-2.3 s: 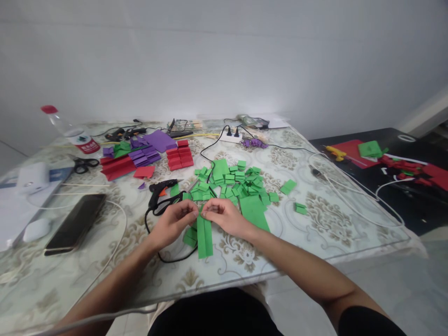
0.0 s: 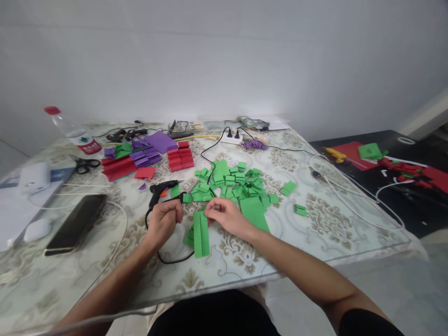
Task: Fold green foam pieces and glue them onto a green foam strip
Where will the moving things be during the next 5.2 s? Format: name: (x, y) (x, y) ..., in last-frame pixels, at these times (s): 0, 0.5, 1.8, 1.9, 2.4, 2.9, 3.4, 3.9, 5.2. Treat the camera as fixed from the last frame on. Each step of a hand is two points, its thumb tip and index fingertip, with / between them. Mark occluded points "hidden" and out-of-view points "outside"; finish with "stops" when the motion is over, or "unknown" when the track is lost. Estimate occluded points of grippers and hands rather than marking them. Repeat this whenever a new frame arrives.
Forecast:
long green foam strip: (201, 234) (201, 234) (201, 233) (201, 231) (201, 228) (201, 229) (199, 228) (203, 222) (210, 225)
left hand: (176, 215)/(177, 221) (178, 213)/(178, 219) (187, 203)/(182, 199) (190, 203)/(190, 202) (197, 206)/(194, 215) (198, 205)/(195, 215) (197, 205)/(195, 214) (195, 206)/(198, 207) (200, 210)/(198, 209)
right hand: (203, 212)/(206, 214) (203, 212)/(206, 214) (203, 210)/(206, 212) (203, 208)/(207, 211) (206, 209)/(203, 203) (206, 211)/(199, 207) (203, 208)/(198, 206) (206, 202)/(202, 203) (202, 211)/(202, 207)

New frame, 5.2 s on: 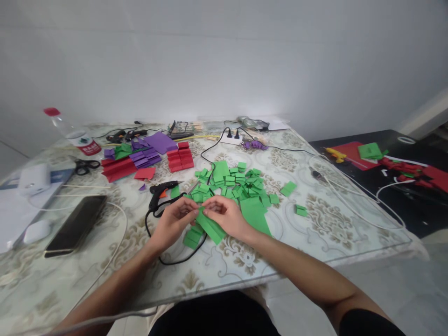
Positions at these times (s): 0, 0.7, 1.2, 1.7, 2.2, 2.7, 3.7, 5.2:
long green foam strip: (210, 226) (210, 226) (208, 224) (209, 225) (210, 226) (210, 226) (211, 229) (194, 226)

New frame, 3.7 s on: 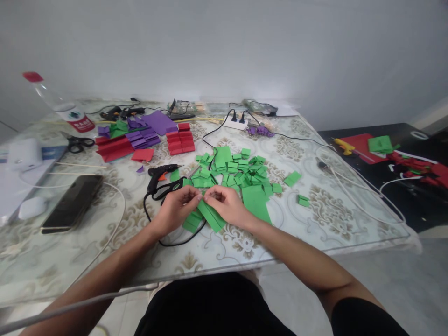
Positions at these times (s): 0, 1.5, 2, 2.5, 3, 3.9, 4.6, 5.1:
long green foam strip: (211, 215) (194, 211) stops

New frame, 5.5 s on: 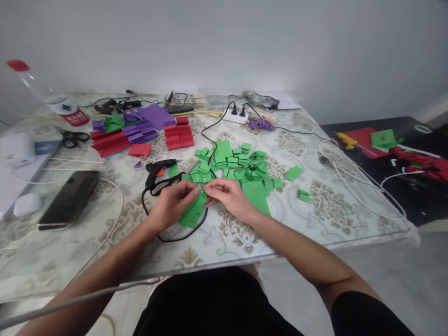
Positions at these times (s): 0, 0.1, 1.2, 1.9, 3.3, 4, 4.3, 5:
long green foam strip: (193, 210) (193, 210) (193, 209) (194, 211) (193, 206) (209, 204) (209, 204) (209, 200)
left hand: (199, 190)/(198, 196) (199, 190)/(198, 196) (199, 191)/(197, 196) (201, 193)/(198, 197) (196, 187)/(195, 191) (195, 191)/(196, 185) (199, 193)/(198, 189) (199, 194)/(201, 188)

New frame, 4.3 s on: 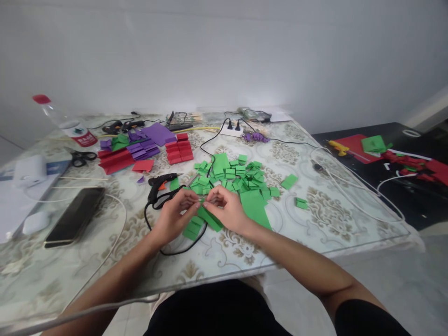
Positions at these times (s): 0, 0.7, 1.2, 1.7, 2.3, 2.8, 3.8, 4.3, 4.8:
long green foam strip: (209, 216) (208, 211) (206, 206) (206, 207) (206, 207) (213, 229) (202, 219) (201, 221) (200, 223)
left hand: (199, 205)/(197, 201) (199, 206)/(200, 200) (199, 204)/(200, 200) (198, 204)/(199, 200) (197, 204)/(198, 203) (198, 213)/(199, 210) stops
right hand: (202, 204)/(207, 201) (201, 205)/(202, 199) (202, 203)/(201, 202) (202, 203)/(201, 203) (203, 204)/(203, 204) (203, 213)/(196, 215) (197, 214)/(206, 202) (203, 203)/(202, 203) (203, 204)/(202, 204)

